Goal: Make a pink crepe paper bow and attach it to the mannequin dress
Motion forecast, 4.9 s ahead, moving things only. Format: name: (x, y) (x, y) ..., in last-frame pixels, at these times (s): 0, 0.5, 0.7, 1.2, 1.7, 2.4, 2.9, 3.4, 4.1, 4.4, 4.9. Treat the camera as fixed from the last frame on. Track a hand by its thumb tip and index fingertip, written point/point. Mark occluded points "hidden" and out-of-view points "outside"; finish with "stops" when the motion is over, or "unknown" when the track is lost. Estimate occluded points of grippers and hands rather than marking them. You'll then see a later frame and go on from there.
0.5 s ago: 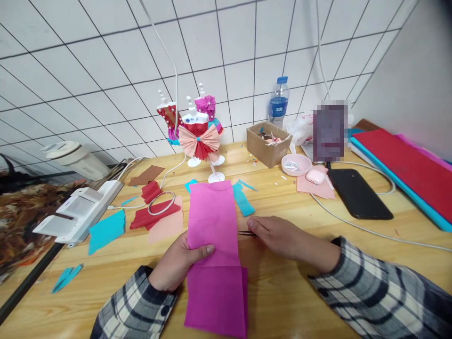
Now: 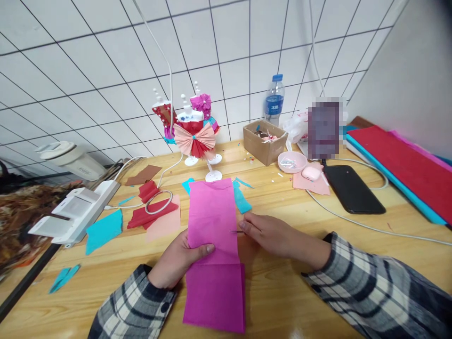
magenta crepe paper strip: (214, 254) (214, 255) (215, 256) (214, 257) (215, 259) (215, 259) (215, 260) (214, 257) (214, 260) (214, 257) (216, 264)
black thread snips: (242, 231) (241, 231) (242, 230) (243, 231) (241, 232) (237, 231) (237, 232) (233, 231) (229, 231) (230, 231) (235, 235)
left hand: (217, 247)/(219, 231) (217, 247)/(218, 234) (215, 238)/(218, 229) (216, 242)/(218, 230) (218, 243)/(220, 230) (219, 245)/(222, 230) stops
right hand: (240, 223)/(244, 234) (241, 224)/(248, 233) (240, 225)/(246, 234) (242, 223)/(252, 233) (240, 226)/(248, 235) (237, 227)/(247, 235) (236, 226)/(247, 237) (231, 228)/(240, 237) (230, 229)/(242, 235) (230, 230)/(243, 235) (232, 232)/(245, 240)

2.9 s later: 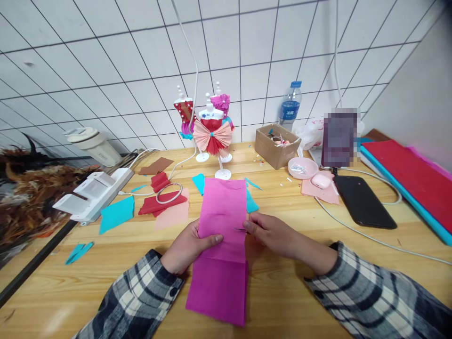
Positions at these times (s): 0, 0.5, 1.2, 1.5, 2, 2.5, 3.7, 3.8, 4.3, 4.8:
magenta crepe paper strip: (221, 251) (221, 249) (220, 252) (220, 249) (221, 256) (221, 256) stops
black thread snips: (242, 229) (238, 227) (234, 227) (235, 227) (240, 232) (235, 230) (232, 232) (231, 231) (231, 231) (232, 227)
right hand: (243, 222)/(253, 234) (238, 224)/(246, 233) (237, 224)/(248, 232) (237, 225)/(249, 231) (239, 227)/(250, 236) (237, 228)/(247, 236) (233, 229)/(243, 236) (233, 229)/(243, 236) (232, 230)/(242, 238) (233, 226)/(241, 234)

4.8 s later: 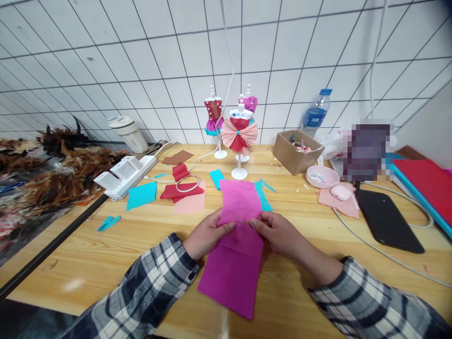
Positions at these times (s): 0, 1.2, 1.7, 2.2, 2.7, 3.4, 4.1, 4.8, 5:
magenta crepe paper strip: (235, 249) (235, 242) (235, 243) (235, 248) (235, 248) (235, 255) (234, 255) (236, 257) (232, 271)
black thread snips: (247, 221) (245, 221) (245, 222) (242, 222) (243, 222) (240, 223) (241, 225) (238, 226) (252, 224)
left hand: (241, 225)/(243, 213) (239, 225)/(241, 212) (240, 226)/(242, 213) (242, 227)/(244, 214) (243, 228)/(245, 214) (244, 231)/(246, 214) (241, 230)/(245, 211) (242, 235)/(242, 208) (239, 237)/(239, 214)
right hand: (248, 220)/(255, 230) (246, 221)/(254, 228) (245, 220)/(253, 229) (242, 221)/(252, 229) (244, 221)/(252, 232) (238, 221)/(249, 230) (241, 222)/(250, 232) (238, 224)/(246, 233) (253, 219)/(255, 225)

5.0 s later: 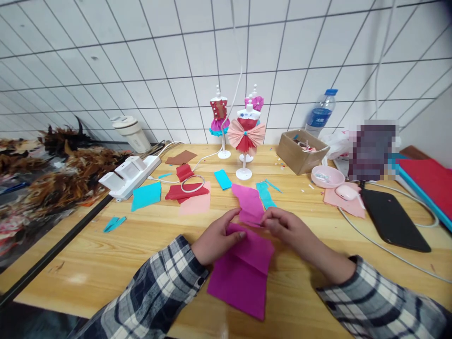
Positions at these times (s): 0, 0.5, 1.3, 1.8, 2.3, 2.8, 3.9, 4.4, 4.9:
magenta crepe paper strip: (242, 271) (233, 274) (174, 194) stops
small magenta crepe paper square: (249, 204) (254, 234) (255, 236) (258, 243) (257, 244) (255, 217) (238, 199) (230, 199) (233, 199)
black thread snips: (261, 224) (269, 225) (271, 220) (268, 214) (268, 214) (288, 203) (280, 209) (258, 220) (255, 223)
left hand: (247, 237)/(246, 214) (220, 261)/(230, 260) (248, 225)/(252, 209) (249, 231)/(253, 205) (251, 236)/(247, 197) (257, 237)/(258, 227) (239, 209)/(239, 204) (243, 216)/(237, 207) (247, 217)/(240, 213)
right hand: (262, 219)/(263, 226) (267, 231)/(261, 218) (267, 231)/(263, 218) (264, 218)/(271, 220) (269, 219)/(269, 218) (276, 207)/(279, 210) (272, 208)/(268, 214) (263, 217)/(261, 240) (259, 225)/(258, 246)

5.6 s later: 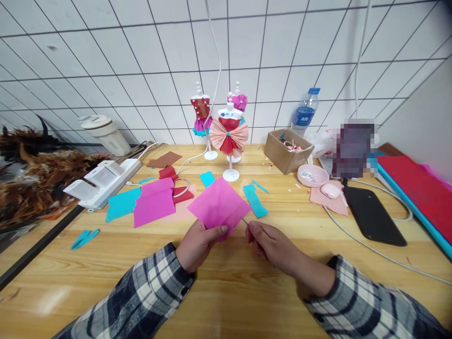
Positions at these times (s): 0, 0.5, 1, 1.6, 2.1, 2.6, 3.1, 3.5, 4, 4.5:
black thread snips: (246, 223) (241, 229) stops
right hand: (249, 221)/(249, 244) (244, 228)/(246, 249) (243, 229)/(249, 250) (241, 229)/(249, 250) (242, 229)/(247, 251) (241, 230)/(245, 251) (241, 229)/(244, 250) (240, 230)/(243, 250) (241, 228)/(245, 250) (243, 227)/(243, 251)

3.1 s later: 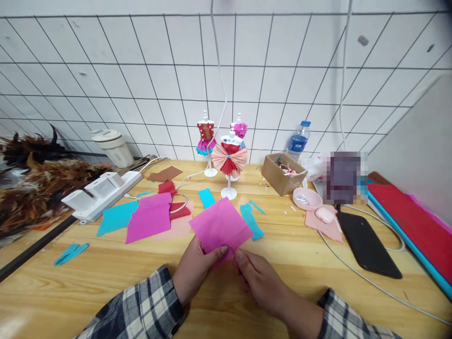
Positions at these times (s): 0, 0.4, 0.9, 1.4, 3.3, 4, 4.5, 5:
small magenta crepe paper square: (221, 227) (222, 230) (220, 228) (221, 229) (222, 237) (222, 233) (216, 228) (217, 229)
left hand: (231, 245)/(226, 229) (232, 248)/(227, 230) (226, 242)/(222, 230) (229, 245)/(223, 227) (227, 247)/(216, 216) (225, 240)/(213, 213) (220, 236)/(205, 211) (221, 238)/(207, 213)

